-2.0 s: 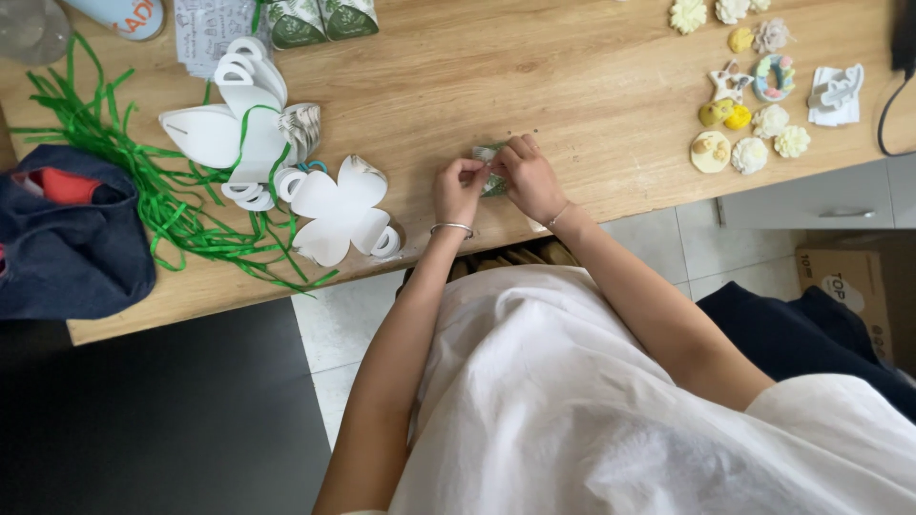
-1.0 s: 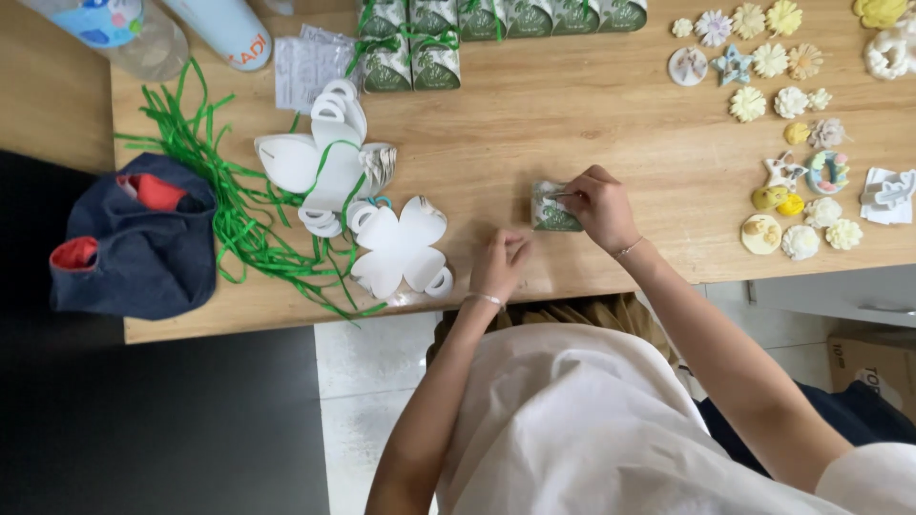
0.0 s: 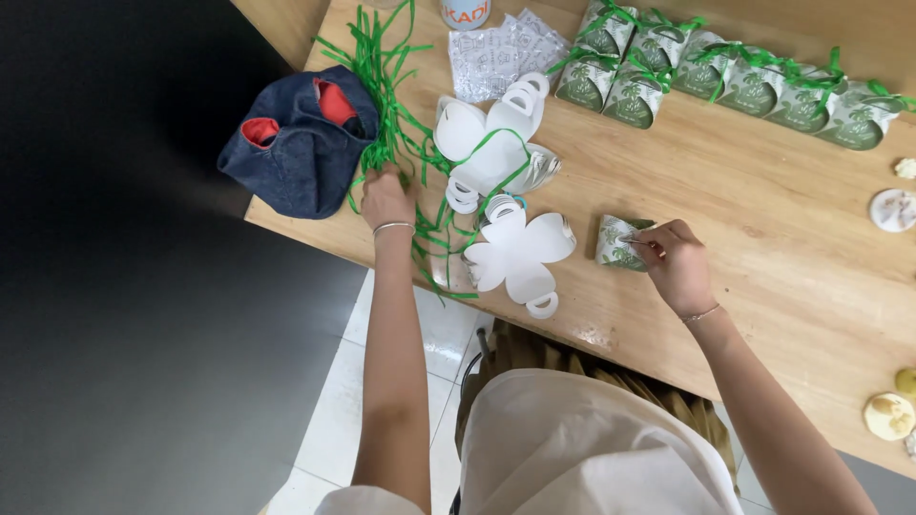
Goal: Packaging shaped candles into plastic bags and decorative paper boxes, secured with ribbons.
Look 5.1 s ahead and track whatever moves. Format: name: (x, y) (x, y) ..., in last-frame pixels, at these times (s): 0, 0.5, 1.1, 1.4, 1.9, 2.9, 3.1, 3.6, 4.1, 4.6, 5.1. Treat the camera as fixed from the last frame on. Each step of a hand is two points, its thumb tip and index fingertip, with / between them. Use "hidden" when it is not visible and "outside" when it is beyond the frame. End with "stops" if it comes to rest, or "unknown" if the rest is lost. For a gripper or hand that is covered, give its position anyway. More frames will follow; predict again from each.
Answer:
green and white folded gift box: (623, 242) (621, 244) (627, 251) (627, 251) (628, 260) (636, 275) (635, 274) (668, 275) stops
green ribbon: hidden (444, 220) (656, 309) (678, 335) (647, 341) (636, 336) (642, 336) (653, 275) (645, 264) (661, 246) (655, 248)
left hand: (413, 182)/(397, 172) (433, 186)/(434, 185) (615, 361)/(601, 363) (626, 368)/(610, 359) (624, 256)/(617, 251) (619, 273)/(625, 264) (613, 264)/(605, 259) (577, 211)/(579, 215) (633, 233)/(632, 220) (668, 248)/(671, 240) (668, 253)/(656, 241)
right hand: (636, 245)/(639, 237) (638, 253)/(639, 243) (692, 264)/(662, 252) (701, 276)/(694, 277) (649, 292)/(642, 286) (630, 279)/(622, 274) (636, 283)/(630, 273) (703, 314)/(685, 302) (689, 272)/(678, 262) (657, 258)/(649, 258) (678, 260)/(679, 249)

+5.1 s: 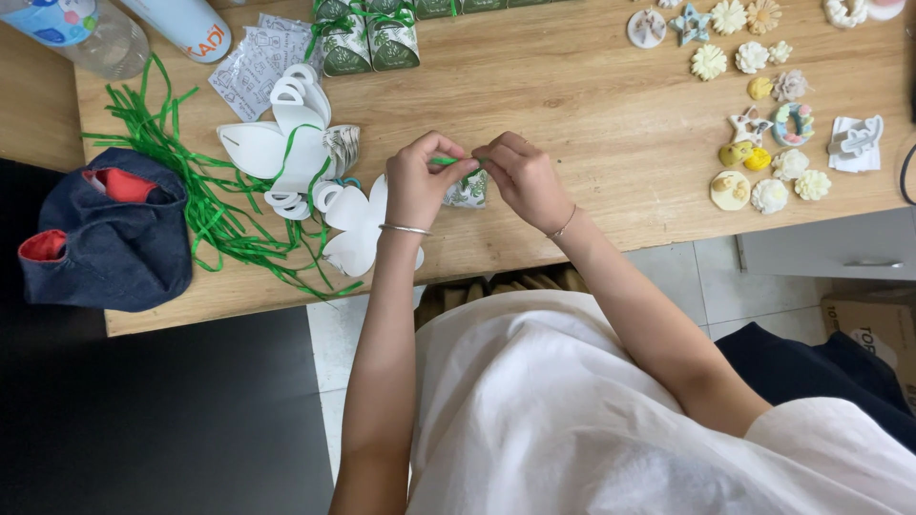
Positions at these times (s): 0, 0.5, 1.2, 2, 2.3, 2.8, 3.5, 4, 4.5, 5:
green and white folded gift box: (465, 186) (465, 186) (465, 186) (486, 163) (486, 164) (486, 175) (490, 186) stops
green ribbon: (461, 164) (478, 161) (468, 173) (485, 152) (486, 153) (483, 169) (488, 174) (488, 166) stops
left hand: (475, 163)/(459, 158) (462, 163)/(466, 166) (387, 209)/(379, 206) (375, 185)/(369, 187) (382, 180)/(376, 183) (474, 182)/(468, 150) (463, 162)/(471, 170) (482, 167)/(480, 155) (492, 166)/(479, 157) (488, 170)/(478, 149)
right hand: (484, 165)/(478, 156) (499, 147)/(502, 141) (549, 130)/(553, 139) (595, 103)/(600, 113) (597, 109)/(602, 117) (498, 181)/(504, 152) (514, 177)/(517, 188) (499, 156)/(494, 151) (497, 163)/(491, 157) (496, 168)/(487, 164)

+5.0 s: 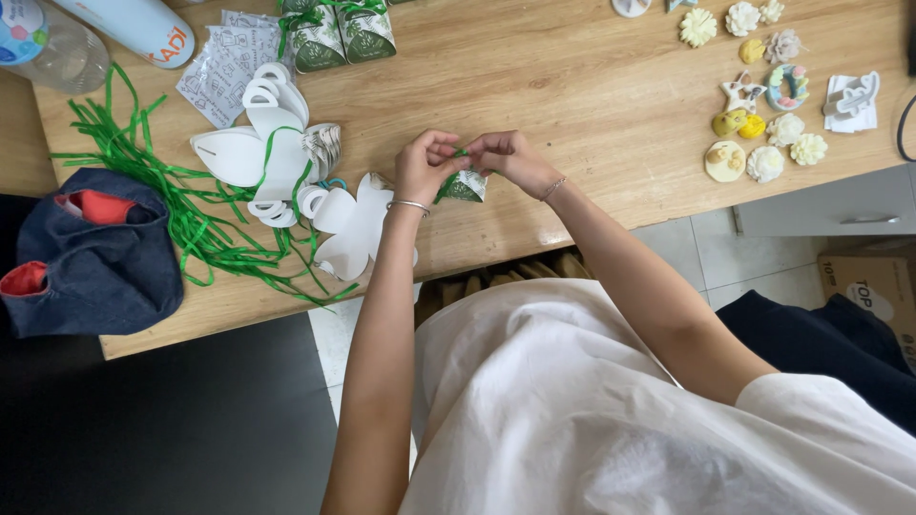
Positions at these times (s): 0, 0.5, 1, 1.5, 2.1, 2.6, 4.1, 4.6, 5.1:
left hand: (468, 161)/(456, 140) (470, 159)/(456, 158) (470, 166)/(461, 160) (466, 161)/(465, 155) (466, 164)/(466, 156) (471, 165)/(465, 160) (447, 162)/(435, 154) (439, 149)/(432, 146) (412, 175)/(406, 160)
right hand: (475, 158)/(466, 155) (474, 149)/(474, 153) (472, 145)/(473, 148) (473, 140)/(474, 144) (475, 139)/(476, 143) (472, 144)/(476, 146) (490, 150)/(490, 151) (499, 172)/(499, 170) (469, 178)/(480, 152)

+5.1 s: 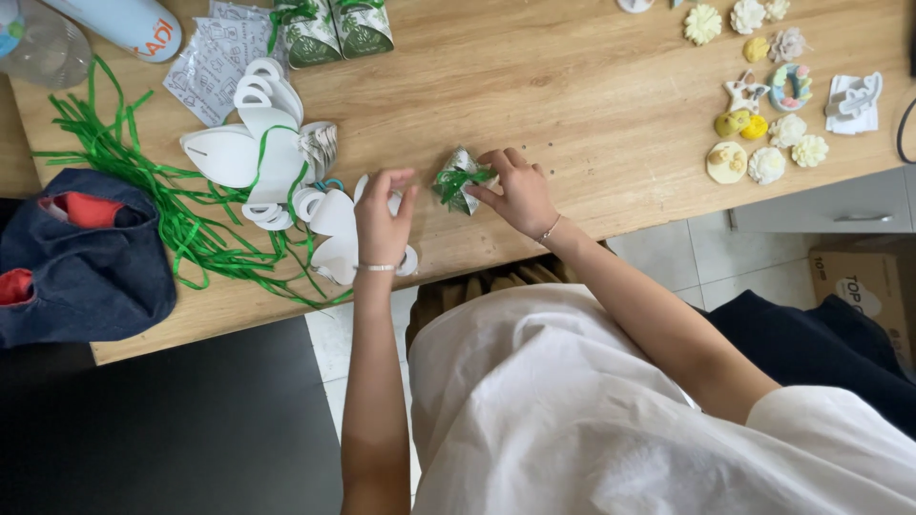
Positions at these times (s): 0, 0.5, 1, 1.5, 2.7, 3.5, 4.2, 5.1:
green and white folded gift box: (461, 182) (427, 39) (412, 18) (412, 32) stops
green ribbon: (458, 179) (431, 42) (415, 16) (408, 25) stops
white unfolded petal-shaped paper box: (352, 233) (352, 233) (352, 233) (358, 233) (495, 191) (495, 204) (506, 167) (506, 167)
small printed plastic bag: hidden hidden hidden hidden hidden (206, 72) (469, 181) (521, 252)
left hand: (414, 189)/(407, 173) (397, 261)/(391, 253) (397, 276)/(387, 259) (387, 255)/(382, 251) (224, 71)/(202, 78) (222, 83)/(209, 94) (459, 210)/(464, 182) (539, 222)/(531, 195)
right hand: (470, 191)/(482, 165) (442, 35)/(437, 26) (426, 12)/outside (463, 164)/(453, 153) (520, 229)/(497, 212) (535, 223)/(526, 187) (477, 162)/(472, 141) (539, 220)/(531, 213)

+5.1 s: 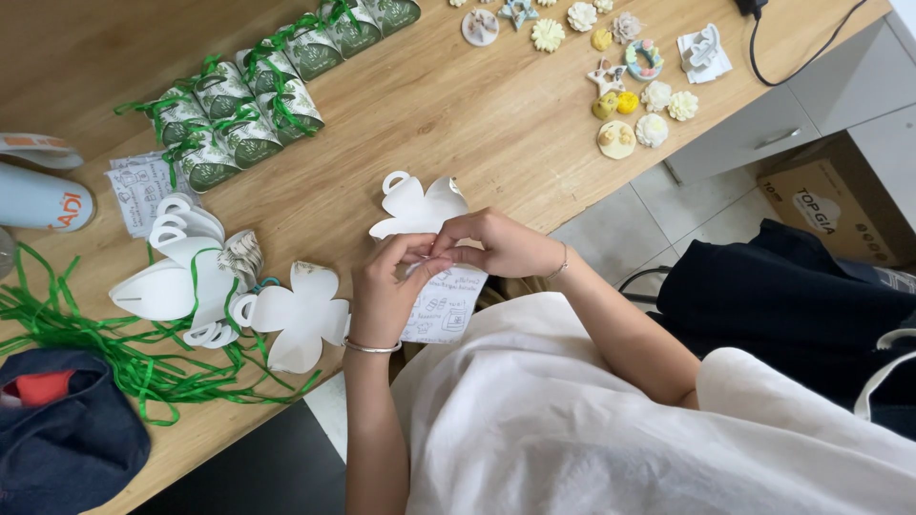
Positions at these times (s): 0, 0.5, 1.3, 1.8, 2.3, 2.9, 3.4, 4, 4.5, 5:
small printed plastic bag: (442, 298) (443, 271) (423, 214) (422, 237) (461, 259) (413, 246) (415, 256) (380, 229) (345, 243) (336, 245)
cream daisy-shaped candle: (548, 34) (548, 34) (548, 34) (548, 34) (548, 34) (550, 19) (552, 31) (428, 123) (378, 144) (373, 179)
left hand: (448, 262)/(432, 239) (437, 240)/(427, 238) (431, 233)/(425, 227) (417, 255)/(399, 214) (481, 291)/(426, 198) (439, 263)/(392, 210) (435, 272)/(395, 219) (409, 241)/(347, 198) (378, 253)/(301, 210) (369, 255)/(288, 209)
right hand: (450, 259)/(439, 255) (440, 241)/(441, 235) (444, 229)/(445, 218) (427, 247)/(421, 236) (480, 256)/(437, 251) (538, 30)/(576, 11) (537, 43)/(574, 31) (461, 133)/(437, 95) (401, 151)/(369, 119) (400, 162)/(382, 144)

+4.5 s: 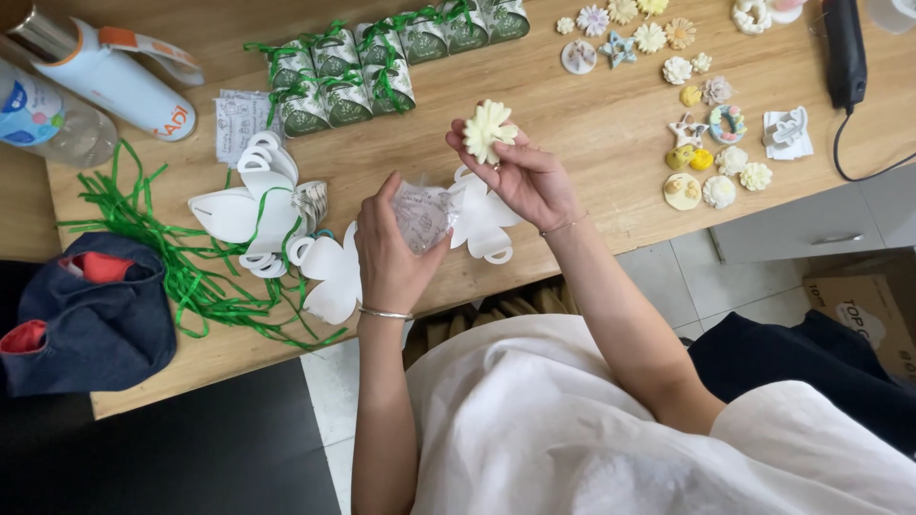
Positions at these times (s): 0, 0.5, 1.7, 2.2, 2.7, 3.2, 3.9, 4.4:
small printed plastic bag: (422, 216) (417, 215) (420, 218) (425, 220) (454, 223) (427, 227) (413, 209) (446, 213)
cream daisy-shaped candle: (490, 132) (474, 164) (462, 165) (448, 207) (455, 222) (450, 219) (415, 223) (443, 233)
left hand: (448, 235)/(395, 175) (440, 234)/(387, 169) (441, 244)/(393, 170) (446, 253)/(398, 171) (452, 261)/(438, 171) (404, 213)/(396, 200) (434, 212)/(391, 197) (419, 222)/(412, 205)
right hand: (500, 146)/(478, 110) (495, 156)/(483, 136) (487, 164)/(485, 131) (471, 202)/(466, 174) (469, 198)/(476, 192) (477, 209)/(465, 186) (481, 190)/(448, 206) (481, 212)/(475, 206)

